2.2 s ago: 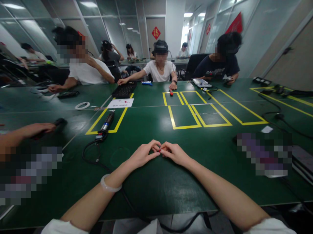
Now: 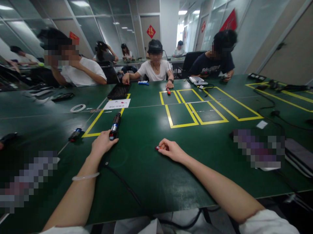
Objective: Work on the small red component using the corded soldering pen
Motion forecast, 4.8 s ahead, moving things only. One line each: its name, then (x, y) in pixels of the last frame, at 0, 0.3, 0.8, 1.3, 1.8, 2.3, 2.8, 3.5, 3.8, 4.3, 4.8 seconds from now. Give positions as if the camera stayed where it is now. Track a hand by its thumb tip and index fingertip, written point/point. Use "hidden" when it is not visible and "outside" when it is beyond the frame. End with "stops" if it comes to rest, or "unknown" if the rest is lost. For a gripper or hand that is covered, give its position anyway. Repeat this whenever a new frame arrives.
black and blue corded pen tool: (115, 125) (140, 128) (162, 137) (162, 136) (162, 134) (136, 126) (99, 126) stops
left hand: (118, 138)/(112, 132) (136, 142)/(132, 131) (156, 153)/(158, 139) (158, 154)/(158, 139) (158, 149)/(157, 137) (135, 137)/(131, 129) (103, 134)/(96, 131) (99, 134)/(95, 137) (100, 132)/(97, 133) (154, 148)/(157, 140) (156, 151)/(157, 148)

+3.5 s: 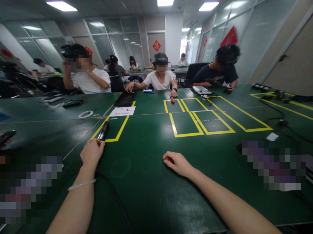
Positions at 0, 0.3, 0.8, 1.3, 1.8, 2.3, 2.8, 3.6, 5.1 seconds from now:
black and blue corded pen tool: (102, 134) (103, 133) (104, 135) (104, 135) (104, 135) (104, 135) (103, 135) (128, 134) (166, 146)
left hand: (104, 141)/(100, 144) (106, 139)/(102, 140) (159, 159)/(162, 149) (162, 162)/(162, 159) (162, 162)/(162, 160) (132, 140)/(130, 136) (107, 144)/(100, 142) (130, 147)/(125, 139) (164, 163)/(163, 150)

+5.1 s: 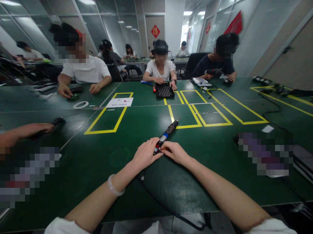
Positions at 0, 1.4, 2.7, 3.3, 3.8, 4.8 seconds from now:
black and blue corded pen tool: (165, 136) (109, 122) (102, 126) (102, 126) (102, 126) (104, 125)
left hand: (162, 153)/(161, 141) (111, 132)/(104, 127) (127, 132)/(127, 130) (159, 152)/(163, 143) (160, 151)/(161, 149) (109, 134)/(100, 129)

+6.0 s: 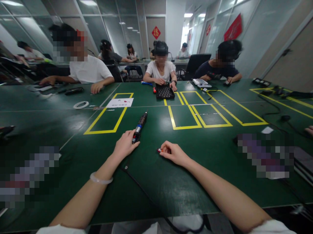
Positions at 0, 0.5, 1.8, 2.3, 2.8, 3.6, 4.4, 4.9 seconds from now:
black and blue corded pen tool: (139, 127) (167, 139) (147, 127) (110, 124) (106, 125) stops
left hand: (139, 141)/(136, 130) (160, 157)/(163, 141) (144, 139)/(142, 129) (111, 132)/(105, 128) (108, 135)/(102, 134) (158, 154)/(162, 144) (160, 152)/(161, 151) (160, 153)/(161, 151)

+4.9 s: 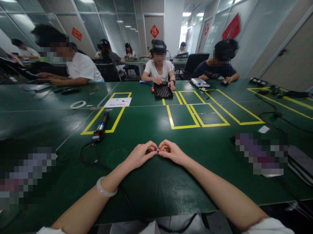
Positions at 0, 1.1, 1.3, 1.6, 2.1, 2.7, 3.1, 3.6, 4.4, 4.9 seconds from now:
black and blue corded pen tool: (101, 126) (109, 125) (120, 125) (149, 131) (164, 139) (164, 138) (152, 131) (99, 125) (94, 127) (93, 129)
left hand: (158, 153)/(159, 151) (113, 137)/(107, 131) (123, 138)/(118, 130) (146, 147)/(145, 134) (157, 157)/(161, 142) (161, 154)/(161, 141) (147, 144)/(148, 132) (102, 134)/(93, 129) (98, 134)/(91, 135) (152, 146)/(155, 141)

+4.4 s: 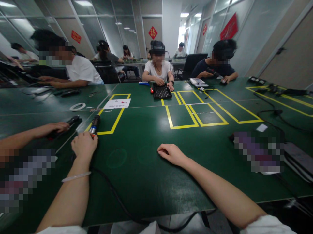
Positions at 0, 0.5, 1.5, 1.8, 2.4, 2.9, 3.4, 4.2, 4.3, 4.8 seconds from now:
small red component: hidden hidden (156, 152) (157, 152) (157, 152) (159, 150) (158, 148) (159, 145) stops
left hand: (98, 135)/(91, 136) (151, 146)/(154, 141) (157, 155)/(158, 153) (157, 153)/(158, 153) (157, 155)/(157, 155) (157, 152)/(156, 154) (158, 148)/(157, 152) (152, 146)/(155, 140) (146, 140)/(149, 135) (101, 137)/(89, 136)
right hand: (160, 153)/(158, 153) (159, 154)/(156, 148) (158, 156)/(159, 153) (158, 156)/(158, 152) (158, 153)/(159, 153) (159, 153)/(158, 151) (157, 150)/(159, 148) (160, 148)/(161, 144) stops

